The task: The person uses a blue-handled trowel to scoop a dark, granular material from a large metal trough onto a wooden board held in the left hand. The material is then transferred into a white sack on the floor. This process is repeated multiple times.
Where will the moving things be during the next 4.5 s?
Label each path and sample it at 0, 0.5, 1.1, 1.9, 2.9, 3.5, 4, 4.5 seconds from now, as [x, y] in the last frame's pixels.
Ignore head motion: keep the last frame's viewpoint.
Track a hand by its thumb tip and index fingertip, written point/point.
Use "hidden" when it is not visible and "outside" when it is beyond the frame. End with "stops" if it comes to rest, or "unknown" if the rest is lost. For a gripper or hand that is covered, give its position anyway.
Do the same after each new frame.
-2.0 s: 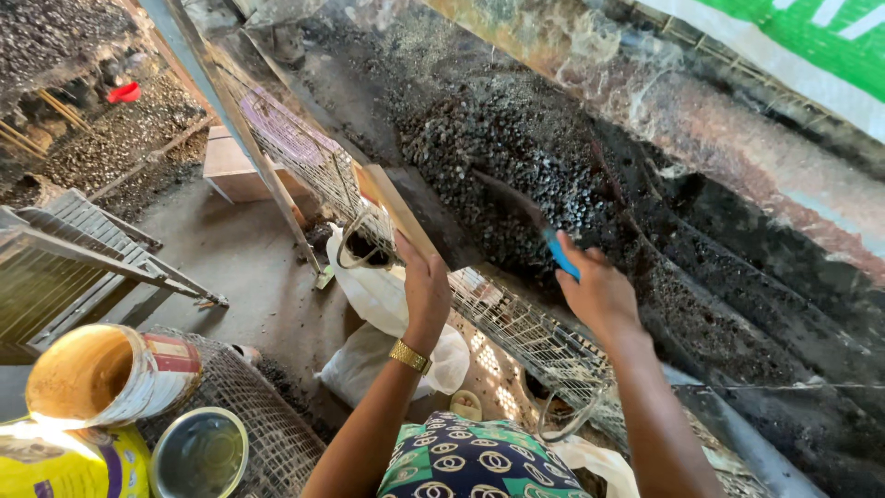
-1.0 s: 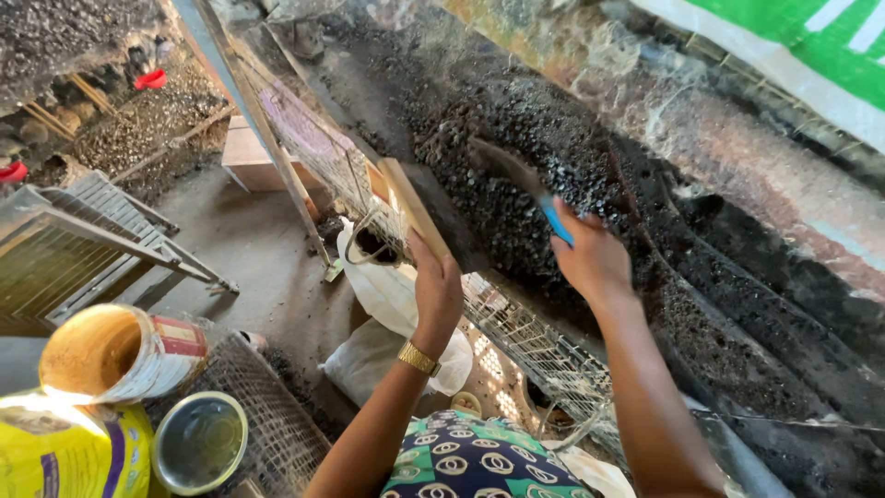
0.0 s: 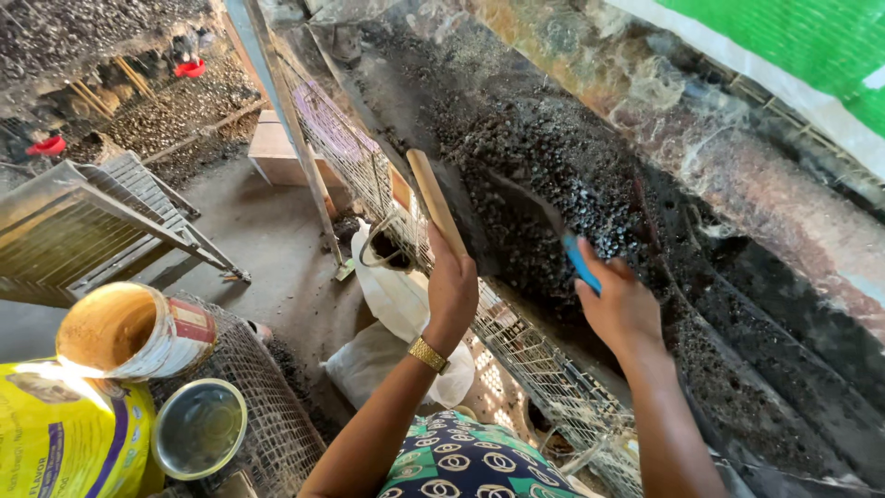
blue-handled trowel: [560, 230] [586, 221] [566, 208] [586, 237] [577, 270] [585, 283] [590, 283] [593, 294]
wooden-handled metal scraper: [445, 206] [444, 214] [457, 219] [470, 227] [473, 208] [454, 212] [453, 192] [451, 215]
left hand: [468, 259]/[430, 222] [468, 262]/[428, 223] [504, 272]/[451, 235] [509, 280]/[458, 247] [497, 272]/[461, 225] [477, 261]/[438, 219] [464, 251]/[435, 212] [441, 260]/[434, 260]
right hand: [578, 288]/[578, 244] [595, 273]/[602, 232] [586, 253]/[592, 221] [608, 287]/[615, 252] [582, 309]/[589, 289] [607, 303]/[596, 289] [610, 307]/[607, 292] [609, 324]/[619, 309]

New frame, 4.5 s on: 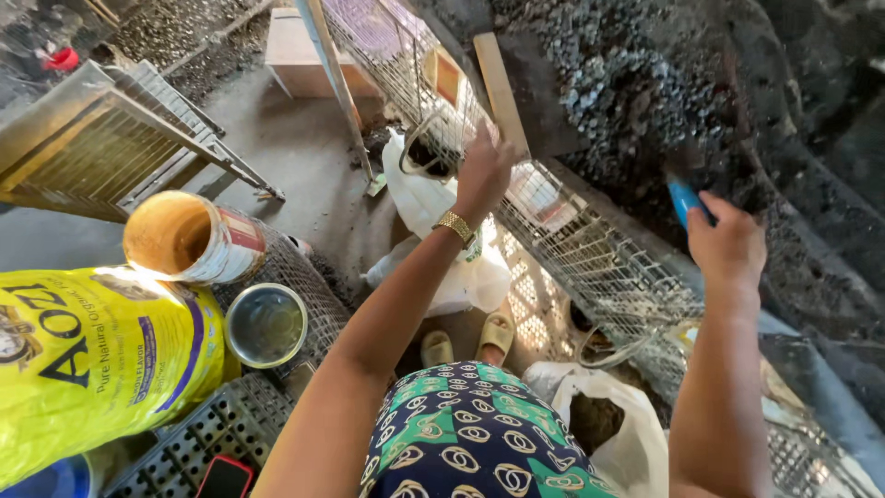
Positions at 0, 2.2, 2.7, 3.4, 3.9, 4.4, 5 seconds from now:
blue-handled trowel: [675, 180] [678, 204] stops
white sack: [431, 281] [442, 268] [437, 275] [430, 285] [450, 315] [478, 306] [519, 303]
left hand: [513, 142]/[502, 144] [466, 275]/[464, 266] unknown

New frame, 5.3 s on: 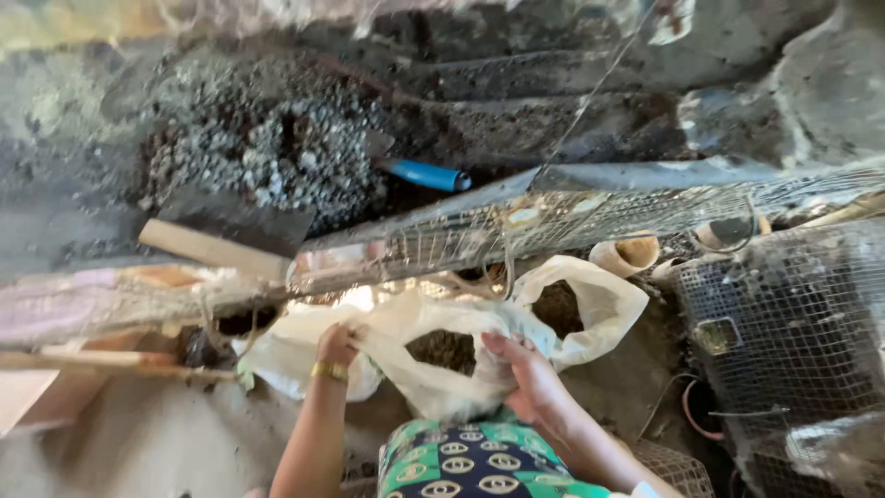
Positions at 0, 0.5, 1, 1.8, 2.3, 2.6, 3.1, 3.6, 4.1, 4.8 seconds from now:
white sack: [440, 351] [511, 354] [569, 345] [643, 315] [593, 314] [577, 332] [583, 326] [572, 323] [577, 322] [564, 325]
left hand: [349, 330]/[354, 330] [455, 311]/[450, 328] [589, 286]/[584, 306] [650, 252]/[639, 258] [602, 273]/[585, 274] [572, 275]/[585, 279] [584, 281]/[582, 283] [571, 277]/[568, 277] [590, 288]/[557, 285] [511, 300]/[498, 289]
right hand: [485, 340]/[503, 354] [645, 348]/[637, 358] [755, 303]/[753, 323] [846, 271]/[846, 294] [714, 305]/[704, 313] [692, 306]/[682, 313] [697, 293]/[687, 304] [672, 299]/[664, 310] [666, 306]/[674, 311] [598, 247]/[594, 224]

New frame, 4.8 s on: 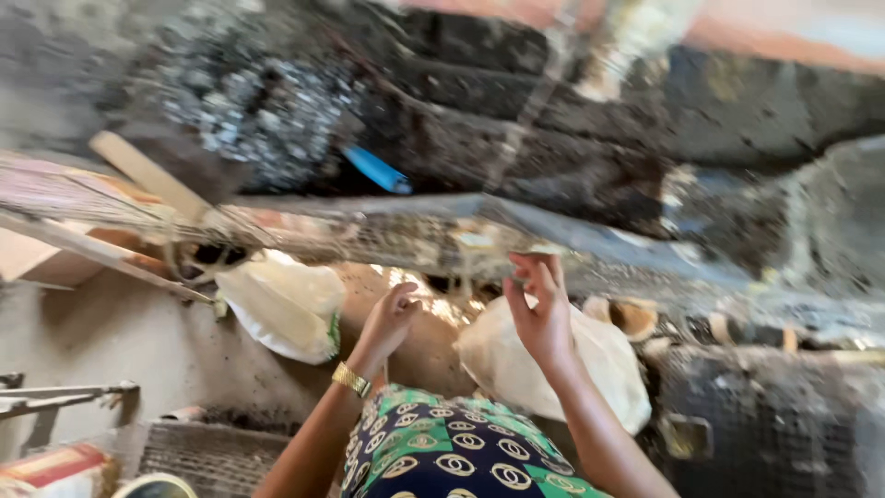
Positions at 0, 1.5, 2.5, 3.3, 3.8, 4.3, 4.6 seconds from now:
blue-handled trowel: [359, 158] [287, 124] [295, 149] [308, 141] [307, 139] [318, 136] [321, 146]
wooden-handled metal scraper: [177, 173] [184, 170] [197, 165] [178, 148] [205, 149] [239, 145] [253, 150]
left hand: [422, 303]/[419, 289] [174, 192]/[177, 194] [191, 185]/[190, 185] [163, 169]/[167, 168] [183, 169]/[185, 166] [211, 167]/[219, 161] [223, 171]/[232, 165]
right hand: [510, 279]/[513, 254] [345, 178]/[318, 140] [304, 207]/[324, 175] [326, 187]/[346, 162] [324, 180]/[340, 149] [336, 186]/[354, 152] [339, 202]/[356, 166]

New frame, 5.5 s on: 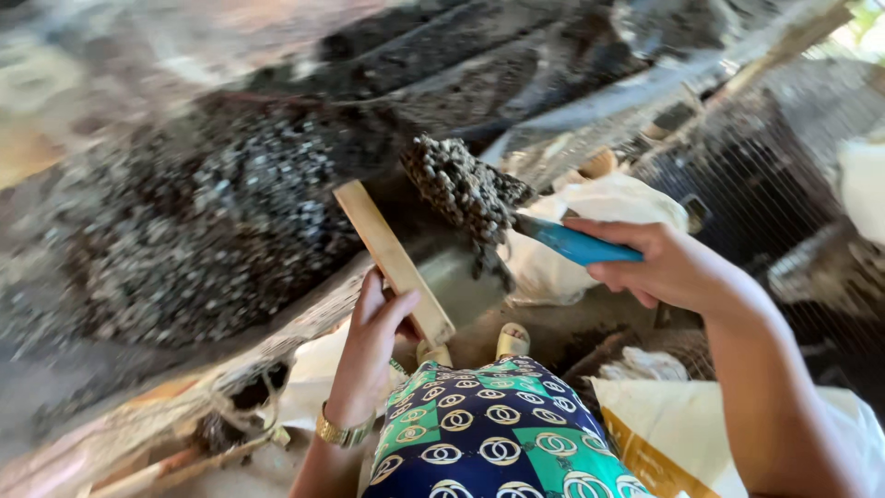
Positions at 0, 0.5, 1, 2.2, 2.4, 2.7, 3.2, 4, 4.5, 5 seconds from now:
blue-handled trowel: [523, 224] [710, 237] [693, 217] [614, 187] [597, 180] [340, 182] [281, 205] [209, 165] [202, 199] [266, 160]
wooden-handled metal scraper: [422, 256] [593, 247] [608, 224] [529, 246] [444, 293] [222, 370] [56, 399] [162, 328] [134, 368] [165, 345]
left hand: [413, 294]/[410, 270] [572, 272]/[569, 255] [599, 254]/[586, 246] [527, 287]/[499, 257] [443, 338]/[419, 298] [246, 411]/[235, 401] [103, 400]/[85, 408] [181, 339]/[175, 336] [162, 381]/[153, 381] [189, 359]/[179, 361]
right hand: [594, 272]/[570, 225] [778, 294]/[755, 248] [732, 245]/[718, 220] unknown

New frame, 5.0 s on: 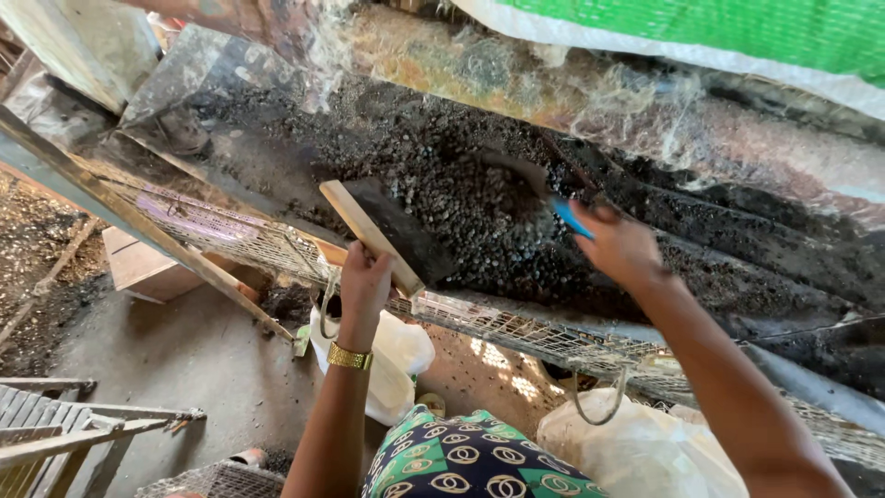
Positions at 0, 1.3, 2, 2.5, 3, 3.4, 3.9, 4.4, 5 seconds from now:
blue-handled trowel: [548, 196] [544, 244] [569, 220] [538, 236] [525, 241] [517, 245] [523, 197] [546, 154] [526, 133]
wooden-handled metal scraper: [387, 235] [388, 244] [382, 249] stops
left hand: [390, 256]/[379, 250] [392, 265]/[380, 256] [386, 269]/[374, 257] [387, 272]/[377, 261] stops
right hand: [581, 239]/[571, 202] [587, 296]/[578, 254] [605, 277]/[594, 229] [576, 292]/[564, 245] [561, 295]/[547, 247] [558, 291]/[541, 245] [562, 243]/[549, 204] [577, 200]/[569, 160] [563, 173]/[554, 133]

